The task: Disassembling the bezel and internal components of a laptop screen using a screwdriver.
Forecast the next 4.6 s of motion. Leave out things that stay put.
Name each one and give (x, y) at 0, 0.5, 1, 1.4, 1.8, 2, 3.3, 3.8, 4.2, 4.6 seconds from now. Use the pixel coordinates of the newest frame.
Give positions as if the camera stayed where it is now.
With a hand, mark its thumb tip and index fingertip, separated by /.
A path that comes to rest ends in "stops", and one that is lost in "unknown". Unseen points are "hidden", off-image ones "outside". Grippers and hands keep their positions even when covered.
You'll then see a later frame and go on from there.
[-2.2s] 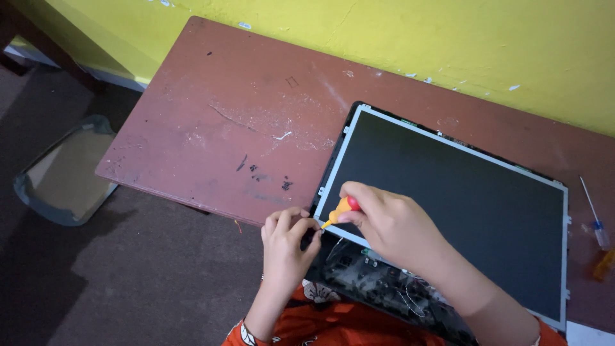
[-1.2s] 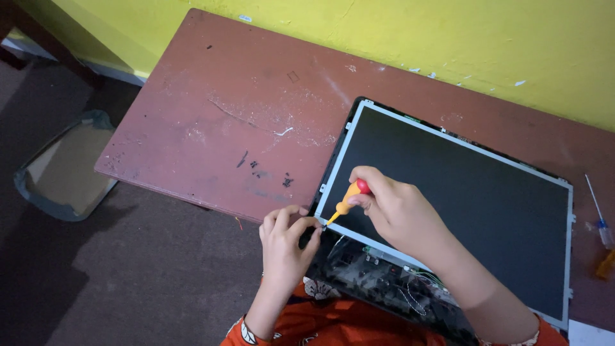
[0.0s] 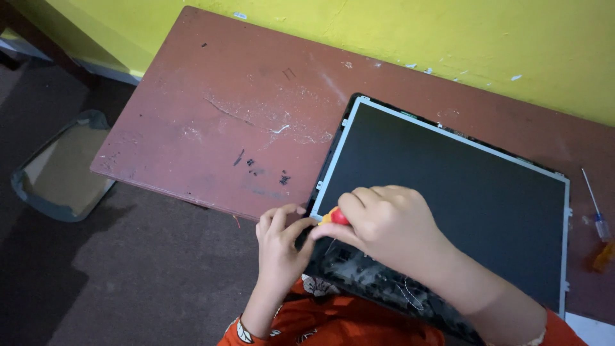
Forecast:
yellow screwdriver with red cap: (332, 217) (317, 223) (322, 217) (325, 212) (328, 223) (326, 222) hidden (316, 209) (332, 223) (325, 225)
left hand: (318, 230)/(315, 222) (304, 224)/(319, 222) (301, 229)/(318, 232) (316, 225)/(320, 222) (317, 229)/(326, 218) (323, 223)/(320, 229) (305, 222)/(312, 234) (307, 219)/(314, 227) (324, 222)/(324, 225) (319, 222)/(327, 226)
right hand: (310, 234)/(365, 225) (341, 230)/(314, 211) (350, 233)/(310, 215) (302, 232)/(359, 221) (315, 228)/(345, 221) (305, 246)/(340, 208) (331, 227)/(318, 222) (340, 230)/(311, 216) (319, 223)/(358, 228) (314, 238)/(346, 229)

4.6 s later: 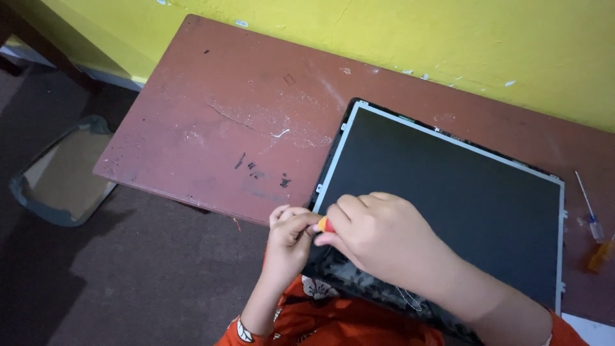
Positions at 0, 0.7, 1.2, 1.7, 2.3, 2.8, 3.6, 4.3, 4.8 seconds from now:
yellow screwdriver with red cap: (325, 225) (288, 167) (287, 164) (343, 157) (384, 193) (385, 223) (370, 224) (359, 221) (354, 221)
laptop screen assembly: (445, 218) (445, 218) (445, 218) (439, 225) (455, 244) stops
left hand: (319, 223)/(327, 227) (294, 233)/(300, 224) (294, 233)/(303, 221) (305, 272)/(308, 267) (354, 345)/outside (331, 260)/(326, 245) (327, 254)/(328, 247) (294, 244)/(300, 227) (297, 243)/(302, 227)
right hand: (314, 238)/(345, 229) (293, 176)/(295, 162) (293, 171)/(294, 160) (360, 148)/(357, 144) (406, 171)/(398, 176) (404, 205)/(394, 204) (379, 213)/(377, 206) (361, 217)/(365, 209) (357, 216)/(362, 210)

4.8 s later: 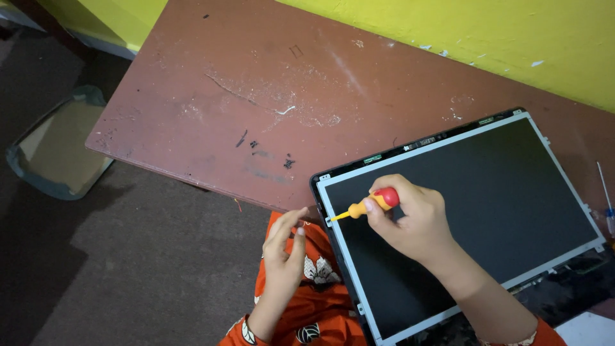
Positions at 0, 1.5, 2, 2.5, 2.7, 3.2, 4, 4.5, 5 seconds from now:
left hand: (301, 227)/(307, 210) (328, 224)/(327, 225) (321, 224)/(327, 215) (330, 224)/(328, 217) (330, 224)/(330, 219) (334, 226)/(325, 221) (331, 226)/(330, 220) stops
right hand: (367, 201)/(373, 196) (368, 211)/(369, 202) (359, 221)/(366, 221) (366, 221)/(362, 209) (372, 221)/(367, 209) (379, 221)/(375, 210) (373, 220)/(374, 211) (367, 223)/(367, 209) (361, 224)/(361, 212)

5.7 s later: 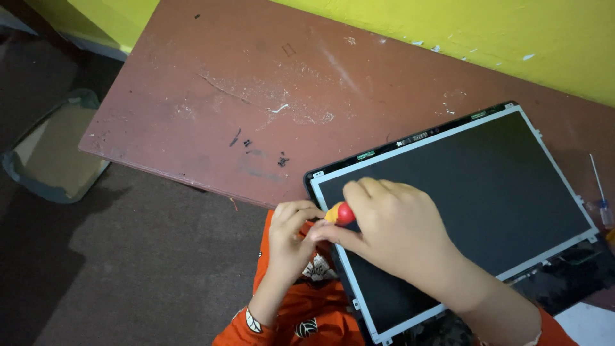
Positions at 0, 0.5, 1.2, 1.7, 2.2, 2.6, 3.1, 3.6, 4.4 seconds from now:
yellow screwdriver with red cap: (336, 214) (336, 220) (313, 204) (334, 226) (331, 219) (321, 199) (341, 209) (337, 212) (331, 216)
left hand: (326, 220)/(325, 217) (333, 227)/(328, 217) (309, 218)/(318, 224) (332, 225)/(328, 219) (331, 227)/(333, 207) (319, 209)/(327, 223) (332, 227)/(330, 215) (314, 217)/(331, 228) (262, 171)/(268, 179)
right hand: (310, 236)/(367, 219) (315, 247)/(375, 228) (377, 226)/(317, 210) (307, 254)/(373, 239) (371, 221)/(334, 210) (384, 220)/(326, 204) (325, 208)/(369, 211) (363, 225)/(326, 217) (301, 224)/(359, 220)

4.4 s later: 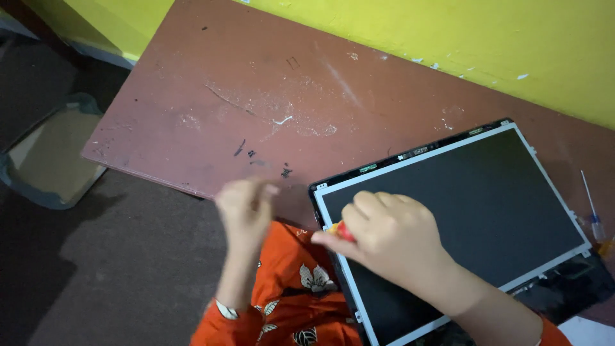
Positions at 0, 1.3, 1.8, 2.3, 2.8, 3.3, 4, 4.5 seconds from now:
yellow screwdriver with red cap: (339, 230) (371, 219) (374, 215) (384, 201) (367, 168) (355, 166) (360, 166) (336, 165)
left hand: (268, 182)/(274, 190) (286, 208)/(283, 199) (295, 209)/(293, 202) (314, 199)/(311, 189) (326, 187)/(331, 174) (326, 188)/(329, 173) (322, 188)/(331, 178) (319, 186)/(325, 188)
right hand: (309, 237)/(367, 234) (402, 223)/(388, 209) (404, 217)/(389, 204) (413, 199)/(401, 193) (371, 163)/(374, 158) (353, 170)/(353, 158) (360, 177)/(363, 162) (360, 169)/(336, 145)

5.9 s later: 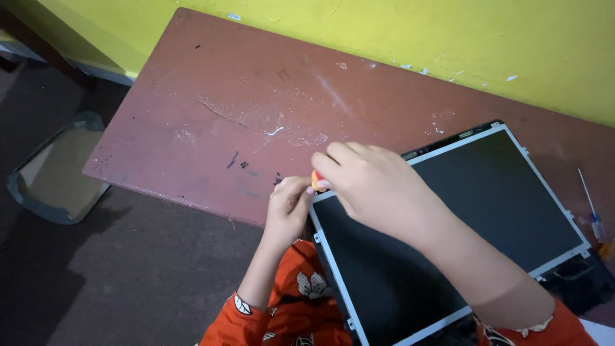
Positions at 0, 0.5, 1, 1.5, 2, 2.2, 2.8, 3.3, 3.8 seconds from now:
yellow screwdriver with red cap: (317, 181) (325, 175) (321, 175) (309, 181) (312, 184) (313, 186) (317, 190) (321, 185) (316, 233)
left hand: (312, 187)/(320, 187) (324, 191)/(329, 186) (314, 184)/(325, 179) (313, 185)/(321, 171) (311, 186)/(316, 195) (319, 193)/(323, 188) (313, 190)/(318, 184) (324, 222)/(309, 186) (326, 259)/(310, 245)
right hand: (332, 179)/(322, 168) (321, 176)/(334, 169) (320, 173)/(340, 170) (321, 181)/(326, 181) (336, 179)/(325, 173) (322, 181)/(338, 175) (332, 190)/(321, 180) (317, 168)/(338, 164) (316, 239)/(331, 234)

